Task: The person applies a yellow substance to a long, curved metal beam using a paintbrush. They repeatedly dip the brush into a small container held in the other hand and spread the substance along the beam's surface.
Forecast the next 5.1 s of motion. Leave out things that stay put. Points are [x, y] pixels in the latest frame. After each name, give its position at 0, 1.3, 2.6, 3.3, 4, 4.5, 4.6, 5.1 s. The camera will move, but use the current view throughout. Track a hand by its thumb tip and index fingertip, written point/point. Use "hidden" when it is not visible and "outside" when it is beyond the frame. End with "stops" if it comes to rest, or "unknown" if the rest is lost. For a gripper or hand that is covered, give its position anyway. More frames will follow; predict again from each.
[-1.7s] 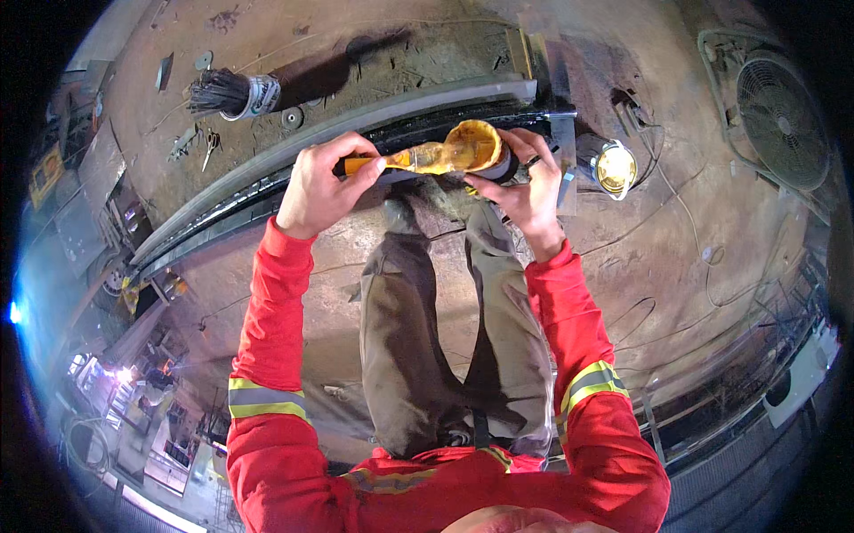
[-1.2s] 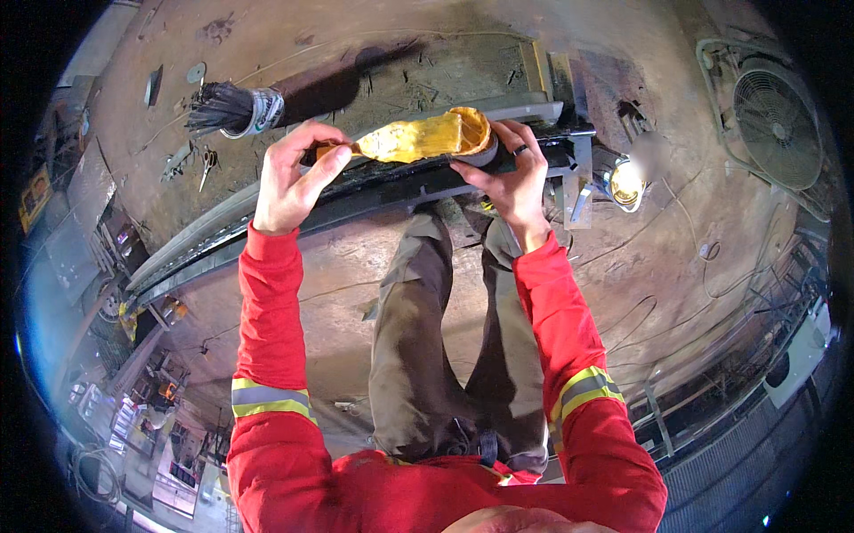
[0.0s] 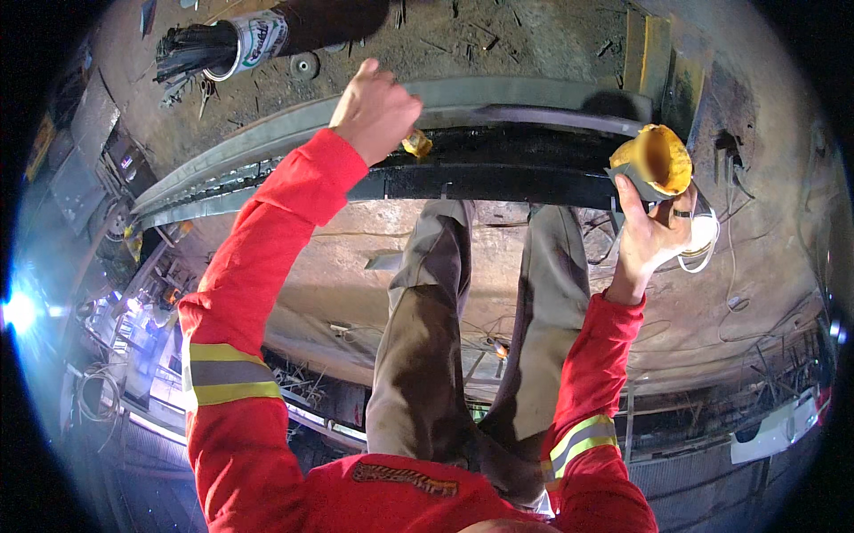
yellow-handled paintbrush: [414, 140] [408, 154] [430, 140] [456, 133] [496, 149] [491, 135] [535, 145] [559, 150]
small gray cup of yellow grease: [653, 165] [634, 155] [666, 169] [675, 177] [687, 180] [689, 182] [682, 178] [646, 191]
left hand: [407, 130]/[403, 113] [400, 150]/[395, 129] [427, 127]/[408, 107] [453, 115]/[445, 108] [502, 127]/[498, 107] [494, 123]/[484, 103] [525, 130]/[513, 109] [660, 183]/[679, 179]
right hand: [616, 177]/[664, 159] [600, 174]/[646, 153] [633, 179]/[671, 162] [645, 186]/[682, 169] [656, 189]/[692, 176] [657, 189]/[692, 176] [651, 189]/[689, 173] [616, 200]/[663, 171]

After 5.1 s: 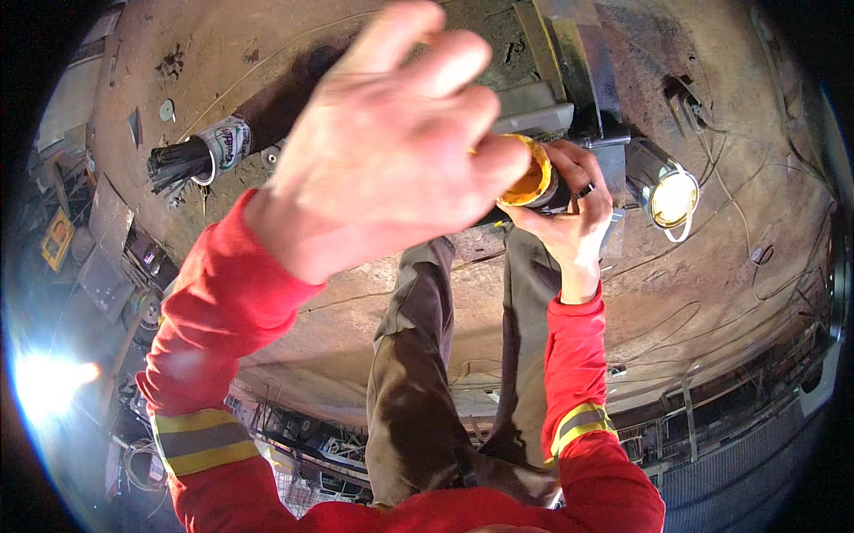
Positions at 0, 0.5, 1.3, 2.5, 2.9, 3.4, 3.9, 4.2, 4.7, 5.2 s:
yellow-handled paintbrush: [427, 176] [423, 173] [330, 189] [494, 159] [513, 143] [540, 123] [556, 142] [553, 123] [561, 135] [543, 141]
small gray cup of yellow grease: [534, 176] [509, 181] [580, 158] [636, 155] [648, 158] [649, 156] [645, 155] [652, 158] [635, 162] [623, 195]
left hand: [460, 166]/[461, 152] [394, 174]/[368, 156] [295, 207]/[279, 195] [488, 146]/[475, 129] [497, 140]/[497, 120] [526, 127]/[516, 105] [541, 136]/[526, 124] [545, 124]/[535, 113] [531, 125]/[537, 105] [598, 173]/[598, 163]
right hand: [509, 198]/[541, 147] [491, 209]/[524, 159] [552, 180]/[596, 155] [610, 172]/[647, 150] [619, 174]/[655, 153] [622, 171]/[658, 149] [620, 173]/[655, 151] [625, 174]/[660, 154] [613, 182]/[651, 153] [578, 199]/[614, 154]

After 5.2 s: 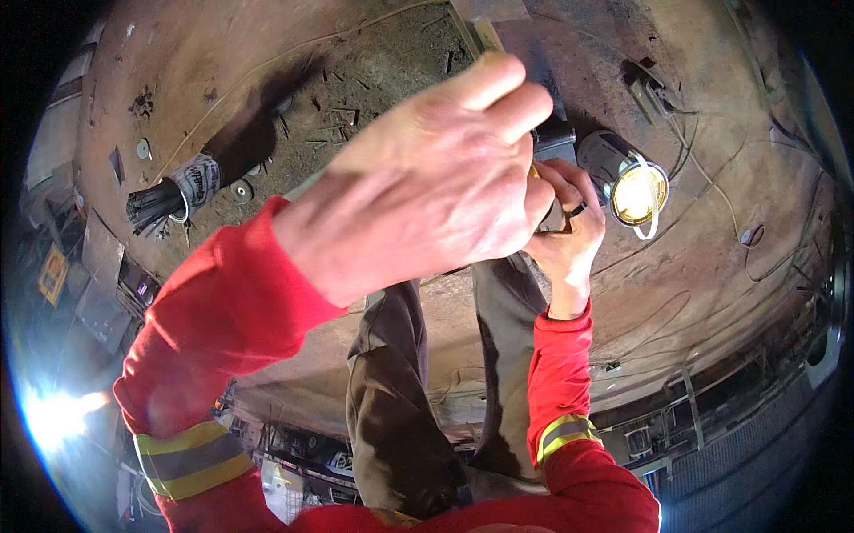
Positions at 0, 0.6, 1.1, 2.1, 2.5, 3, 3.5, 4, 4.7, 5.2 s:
yellow-handled paintbrush: [440, 167] [416, 180] [352, 167] [471, 155] [478, 165] [396, 190] [399, 224] [330, 251] [354, 264] [329, 273]
small gray cup of yellow grease: [550, 207] [518, 181] [573, 171] [589, 163] [590, 163] [582, 160] [554, 167] [513, 243] [464, 201] [461, 233]
left hand: [485, 199]/[473, 191] [383, 191]/[356, 169] [323, 183]/[300, 166] [448, 152]/[444, 140] [452, 165]/[458, 149] [378, 195]/[364, 180] [376, 240]/[355, 240] [319, 265]/[309, 269] [350, 287]/[345, 294] [323, 290]/[316, 291]
right hand: [502, 217]/[534, 164] [496, 211]/[539, 163] [540, 191]/[584, 166] [558, 183]/[597, 156] [561, 182]/[599, 156] [552, 182]/[589, 155] [522, 193]/[566, 161] [477, 264]/[523, 233] [447, 220]/[465, 174] [449, 251]/[462, 213]

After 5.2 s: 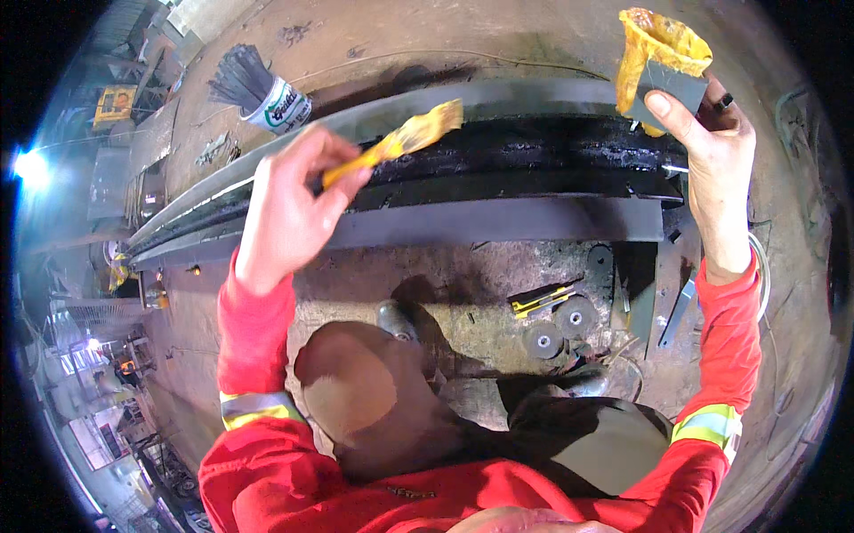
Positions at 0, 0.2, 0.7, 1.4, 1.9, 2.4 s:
yellow-handled paintbrush: [392, 147] [369, 158] [375, 149] [405, 144] [409, 126] [406, 145]
small gray cup of yellow grease: [662, 71] [658, 81] [620, 97] [525, 166] [524, 154] [528, 140]
left hand: [360, 170]/[348, 165] [344, 164]/[332, 162] [347, 183]/[339, 180] [365, 165]/[356, 129] [370, 129]/[361, 117] [362, 163]/[354, 144]
right hand: [644, 96]/[658, 66] [640, 107]/[656, 71] [601, 132]/[625, 87] [529, 214]/[534, 139] [526, 206]/[539, 132] [522, 187]/[549, 121]

